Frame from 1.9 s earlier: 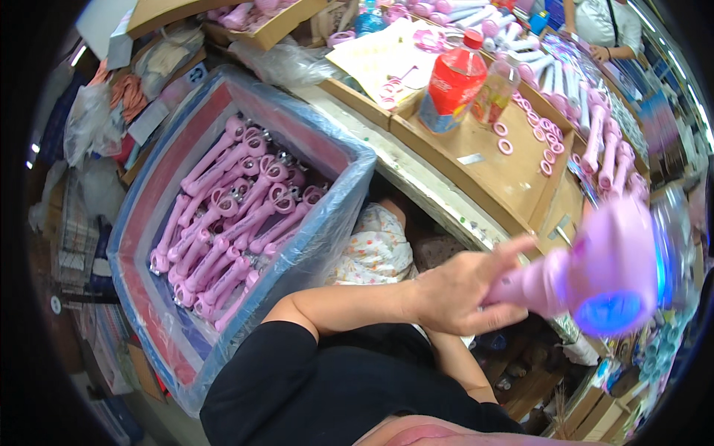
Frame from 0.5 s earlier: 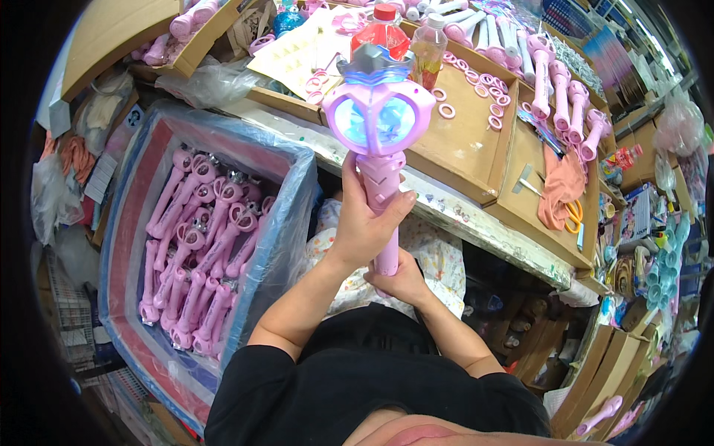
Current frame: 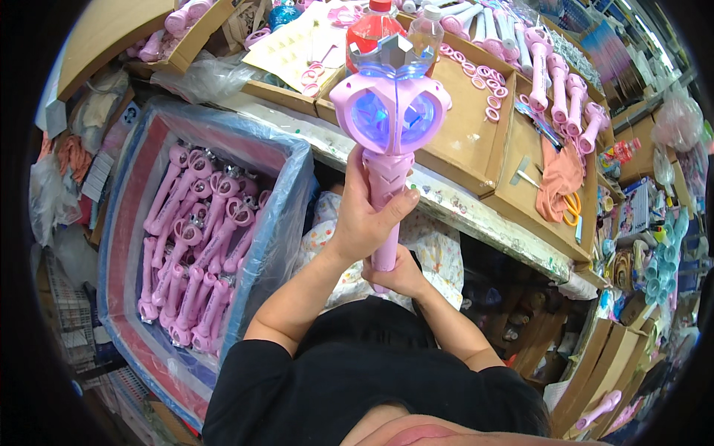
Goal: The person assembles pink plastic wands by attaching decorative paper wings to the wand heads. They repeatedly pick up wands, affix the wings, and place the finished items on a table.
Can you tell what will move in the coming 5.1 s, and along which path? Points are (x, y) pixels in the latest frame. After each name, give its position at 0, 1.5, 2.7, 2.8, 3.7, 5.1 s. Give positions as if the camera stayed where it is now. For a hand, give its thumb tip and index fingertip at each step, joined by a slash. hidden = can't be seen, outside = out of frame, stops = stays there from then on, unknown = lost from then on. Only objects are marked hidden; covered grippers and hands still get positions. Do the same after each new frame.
pink light-up toy wand with silver crown: (388, 169) (323, 156) (312, 175) (311, 174) (261, 170) (357, 162)
left hand: (413, 196)/(377, 139) (308, 138)/(331, 138) (263, 125)/(275, 131) (263, 127)/(277, 130) (226, 121)/(238, 130) (383, 182)/(354, 136)
right hand: (364, 276)/(368, 264) (379, 251)/(397, 218) (369, 246)/(404, 197) (371, 246)/(395, 204) (372, 281)/(361, 208) (348, 274)/(352, 247)

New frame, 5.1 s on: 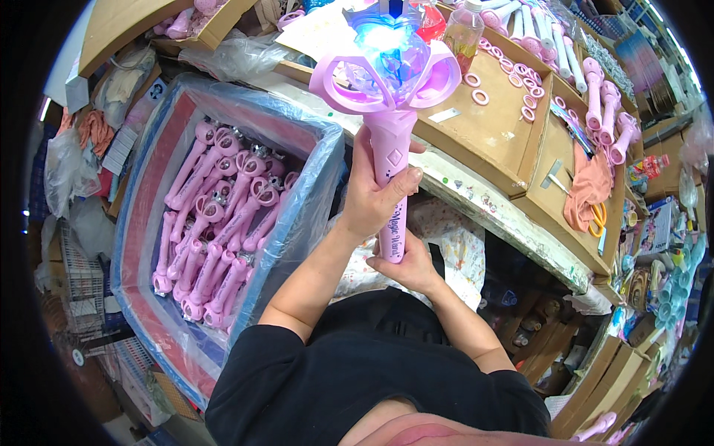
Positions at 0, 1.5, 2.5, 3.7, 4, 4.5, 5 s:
pink light-up toy wand with silver crown: (390, 151) (391, 138) (378, 160) (377, 156) (383, 146) (395, 143) (397, 148)
left hand: (417, 173)/(390, 123) (409, 161)/(407, 140) (282, 101)/(379, 75) (296, 87)/(341, 75) (363, 117)/(397, 119) (401, 142)/(394, 113) (341, 127)/(401, 100)
right hand: (370, 263)/(377, 236) (373, 264)/(380, 244) (368, 289)/(372, 272) (371, 287)/(377, 270) (386, 286)/(371, 259) (376, 274)/(375, 256) (378, 281)/(377, 264)

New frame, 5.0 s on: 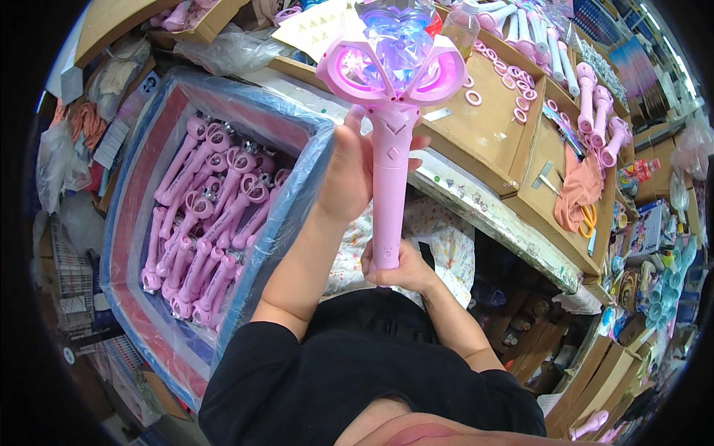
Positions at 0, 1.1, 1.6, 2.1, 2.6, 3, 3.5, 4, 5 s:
pink light-up toy wand with silver crown: (390, 145) (392, 136) (383, 141) (373, 133) (326, 143) (326, 153) (324, 146) (320, 159) (382, 226)
left hand: (337, 121)/(396, 97) (411, 174)/(404, 141) (364, 135)/(395, 126) (379, 141)/(374, 113) (249, 114)/(290, 102) (249, 112)/(277, 99) (266, 106)/(285, 101) (313, 134)/(314, 106) (363, 213)/(378, 129)
right hand: (369, 279)/(368, 261) (372, 272)/(370, 254) (372, 274)/(368, 247) (370, 247)/(377, 219) (406, 220)/(434, 176) (431, 189)/(402, 204) (430, 192)/(411, 192) (382, 257)/(382, 232) (376, 273)/(374, 251)

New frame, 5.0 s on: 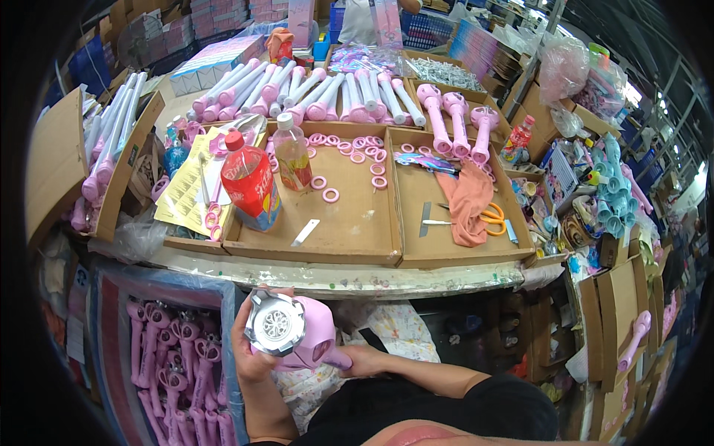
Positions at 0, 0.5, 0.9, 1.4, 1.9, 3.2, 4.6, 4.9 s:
pink light-up toy wand with silver crown: (312, 343) (309, 331) (308, 334) (311, 338) (316, 340) (281, 333) (269, 326) (259, 326)
left hand: (269, 358)/(256, 282) (244, 348)/(259, 289) (285, 358)/(248, 283) (298, 363)/(273, 299) (301, 361)/(277, 298) (183, 325)/(214, 266) (196, 324)/(242, 264) (173, 330)/(224, 261)
right hand: (341, 375)/(329, 359) (333, 372)/(324, 356) (346, 358)/(342, 345) (349, 359)/(346, 345) (355, 360)/(352, 347) (351, 381)/(345, 368) (338, 396)/(337, 382) (340, 397)/(338, 379)

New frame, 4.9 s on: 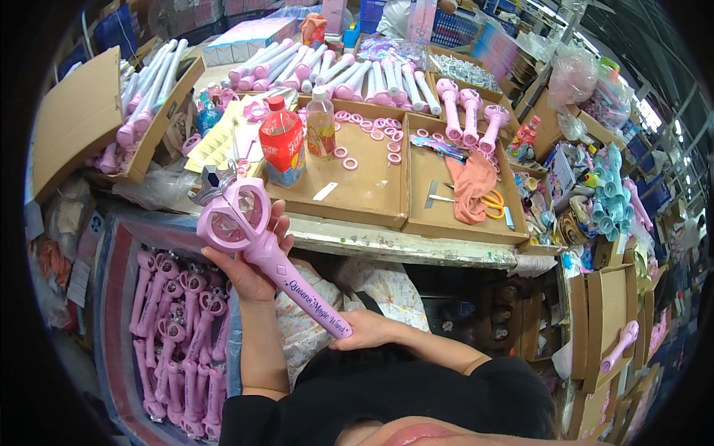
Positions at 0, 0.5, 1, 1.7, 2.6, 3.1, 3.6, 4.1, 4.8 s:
pink light-up toy wand with silver crown: (273, 264) (286, 266) (321, 223) (312, 182) (293, 192) (286, 200) (282, 205) (282, 205) (288, 194)
left hand: (197, 254)/(254, 200) (192, 270)/(266, 191) (272, 233)/(339, 179) (238, 163)/(307, 119) (223, 149)/(272, 124) (233, 146)/(253, 136) (254, 153)/(235, 146) (243, 156)/(233, 147) (283, 158)/(267, 147)
right hand: (335, 347)/(335, 332) (344, 350)/(334, 323) (345, 331)/(348, 308) (334, 295)/(334, 275) (341, 306)/(335, 291) (332, 315)/(331, 300) (332, 320)/(332, 305) (332, 318)/(333, 302) (330, 308)/(330, 289)

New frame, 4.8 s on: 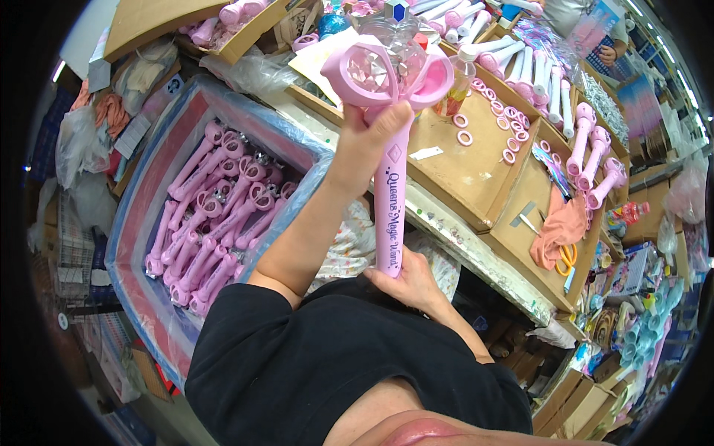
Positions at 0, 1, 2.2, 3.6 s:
pink light-up toy wand with silver crown: (390, 145) (410, 152) (493, 236) (469, 189)
left hand: (405, 110)/(391, 86) (372, 80)/(432, 97) (517, 176)/(530, 216) (426, 87)/(482, 98)
right hand: (370, 273)/(381, 254) (371, 277)/(382, 265) (533, 251)/(556, 242) (417, 264)/(442, 249)

